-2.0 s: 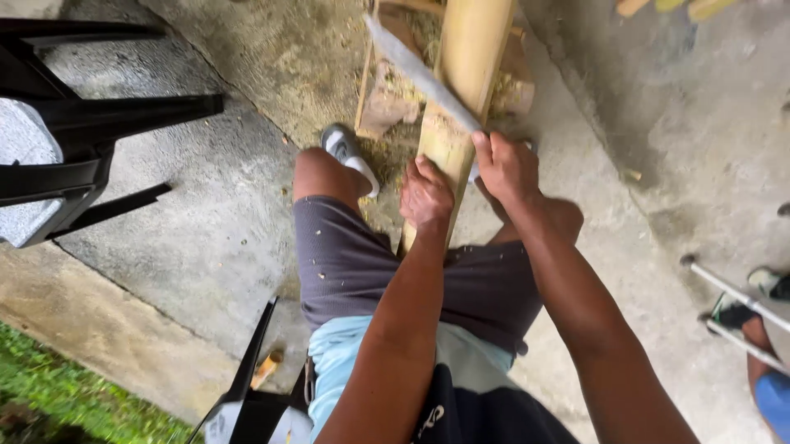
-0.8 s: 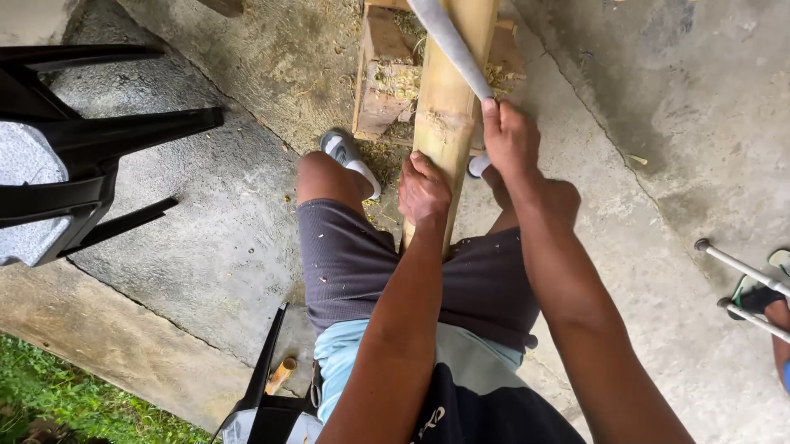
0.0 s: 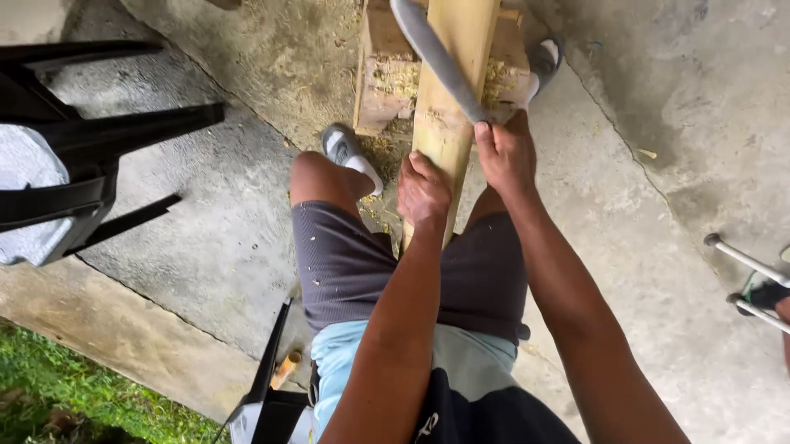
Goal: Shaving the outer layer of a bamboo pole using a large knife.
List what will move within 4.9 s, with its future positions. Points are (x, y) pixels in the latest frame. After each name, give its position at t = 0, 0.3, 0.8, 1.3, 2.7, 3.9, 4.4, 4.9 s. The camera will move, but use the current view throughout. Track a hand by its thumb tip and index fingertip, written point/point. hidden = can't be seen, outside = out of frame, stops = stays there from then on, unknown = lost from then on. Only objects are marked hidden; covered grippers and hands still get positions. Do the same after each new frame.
large steel knife: (452, 78) (437, 74) (432, 90) (461, 30) (465, 31) (469, 49) (459, 106) (458, 99)
left hand: (414, 152)/(417, 154) (411, 151)/(406, 153) (419, 166)/(395, 159) (470, 30)/(432, 6) (472, 29)/(426, 13) (484, 48)/(444, 30) (472, 103)/(425, 101) (471, 103)/(435, 79)
right hand: (477, 124)/(484, 137) (475, 121)/(483, 136) (478, 124)/(491, 144) (497, 62)/(506, 77) (498, 52)/(508, 67) (495, 74)/(506, 82) (482, 119)/(495, 121) (483, 126)/(489, 138)

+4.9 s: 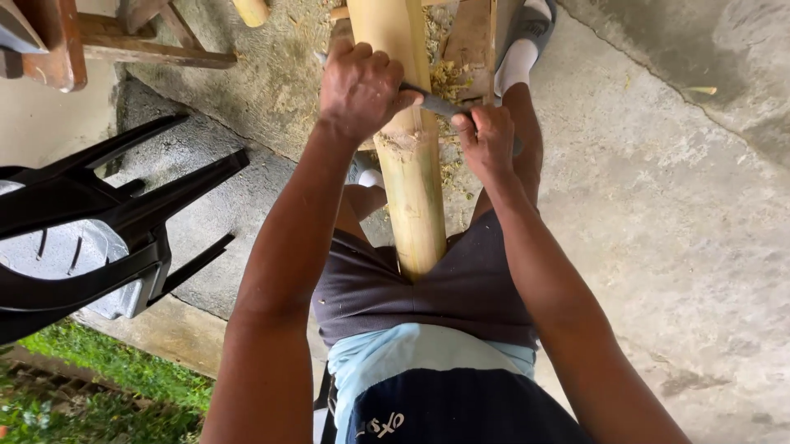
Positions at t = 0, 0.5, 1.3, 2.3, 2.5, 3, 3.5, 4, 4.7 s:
left hand: (422, 100)/(379, 89) (420, 114)/(377, 101) (412, 106)/(373, 77) (427, 105)/(388, 74) (425, 99)/(387, 66) (425, 109)/(389, 82) (424, 102)/(387, 78) (426, 108)/(387, 85) (429, 113)/(391, 86)
right hand: (455, 113)/(469, 120) (452, 125)/(466, 134) (441, 130)/(454, 139) (444, 139)/(457, 159) (444, 145)/(454, 162) (448, 146)/(457, 158) (448, 143)/(459, 157) (450, 141)/(461, 153) (451, 141)/(458, 159)

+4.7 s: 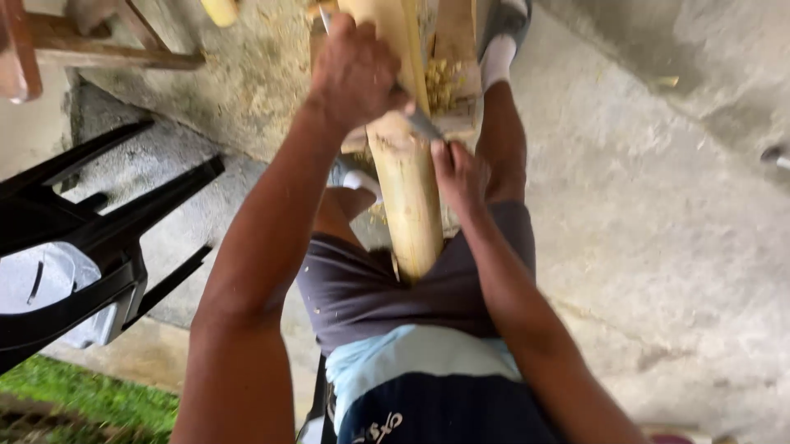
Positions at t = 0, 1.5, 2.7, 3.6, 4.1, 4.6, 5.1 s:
large steel knife: (401, 101) (389, 90) (389, 107) (407, 101) (414, 104) stops
left hand: (414, 112)/(374, 87) (403, 100)/(365, 78) (403, 115)/(362, 85) (419, 111)/(384, 78) (424, 111)/(384, 86) (421, 107)/(388, 81) (423, 114)/(400, 72)

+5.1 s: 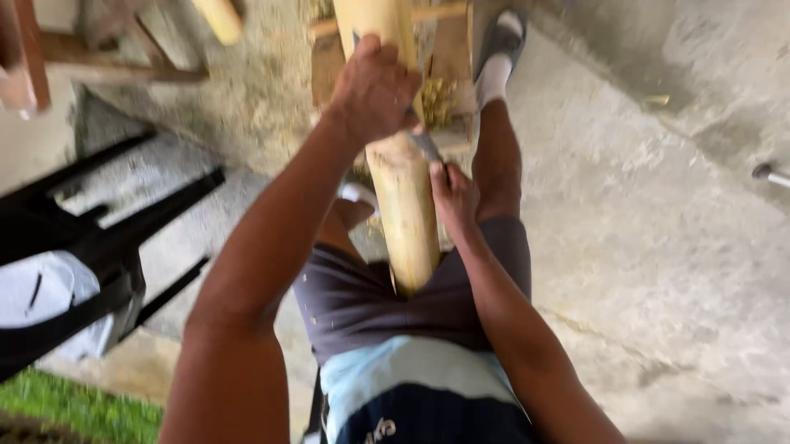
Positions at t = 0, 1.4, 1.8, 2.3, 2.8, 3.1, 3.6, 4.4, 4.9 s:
large steel knife: (411, 123) (411, 107) (394, 173) (386, 146) (389, 154) (387, 136) (384, 136) (390, 144) (391, 138)
left hand: (420, 132)/(398, 92) (419, 119)/(391, 80) (366, 158)/(358, 161) (362, 136)/(345, 131) (360, 144)/(344, 136) (355, 137)/(357, 109) (359, 125)/(349, 108) (367, 129)/(350, 123) (383, 147)/(350, 131)
right hand: (438, 157)/(442, 169) (441, 151)/(450, 172) (447, 187)/(452, 169) (443, 169)/(448, 166) (441, 162)/(450, 177) (439, 164)/(446, 169) (435, 165)/(440, 170) (439, 164)/(442, 170) (446, 162)/(463, 162)

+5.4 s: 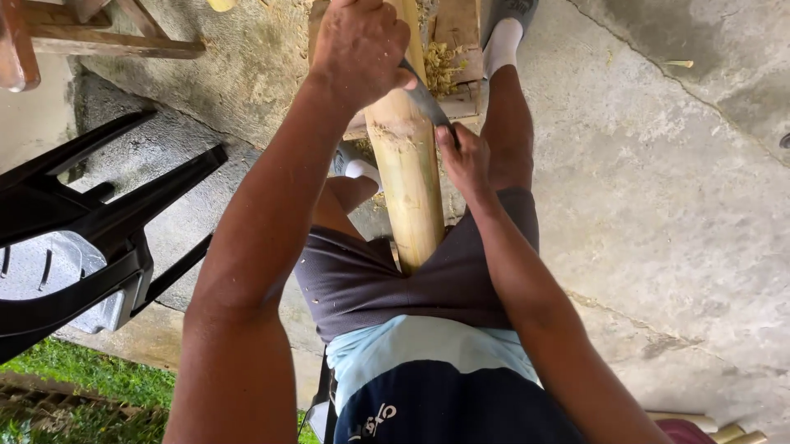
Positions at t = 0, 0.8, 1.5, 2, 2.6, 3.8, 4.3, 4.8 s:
large steel knife: (413, 85) (410, 95) (409, 97) (408, 93) (414, 96) (388, 126) (389, 108) (389, 114)
left hand: (412, 88)/(379, 48) (415, 107)/(388, 69) (413, 106)/(378, 71) (412, 105)/(385, 66) (415, 98)/(388, 65) (359, 107)/(339, 111) (359, 84)/(346, 86) (351, 92)/(342, 96)
right hand: (438, 132)/(448, 145) (439, 140)/(442, 157) (440, 138)/(444, 149) (440, 138)/(447, 156) (438, 150)/(446, 167) (449, 149)/(462, 157) (450, 135)/(459, 147) (448, 145)/(454, 148)

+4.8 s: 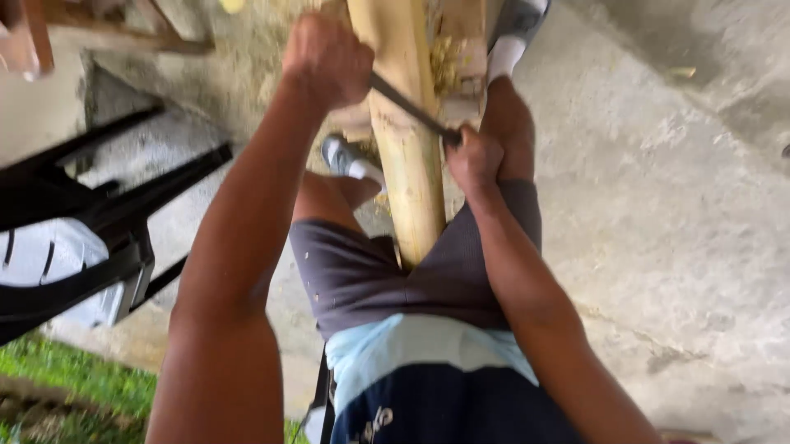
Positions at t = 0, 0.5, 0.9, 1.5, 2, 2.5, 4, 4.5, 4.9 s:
large steel knife: (391, 95) (396, 94) (394, 89) (394, 102) (394, 42) (394, 31) (413, 70) (388, 72) (396, 91)
left hand: (352, 69)/(343, 73) (358, 74)/(342, 70) (358, 63)/(349, 67) (375, 94)/(351, 66) (398, 37)/(349, 11) (391, 31)/(351, 6) (427, 60)/(411, 2) (445, 141)/(418, 115) (401, 105)/(364, 67)
right hand: (451, 129)/(457, 133) (450, 128)/(456, 130) (447, 132)/(459, 123) (451, 130)/(463, 139) (450, 91)/(463, 107) (447, 99)/(462, 121) (445, 124)/(447, 140) (449, 133)/(453, 125) (452, 143)/(455, 130)

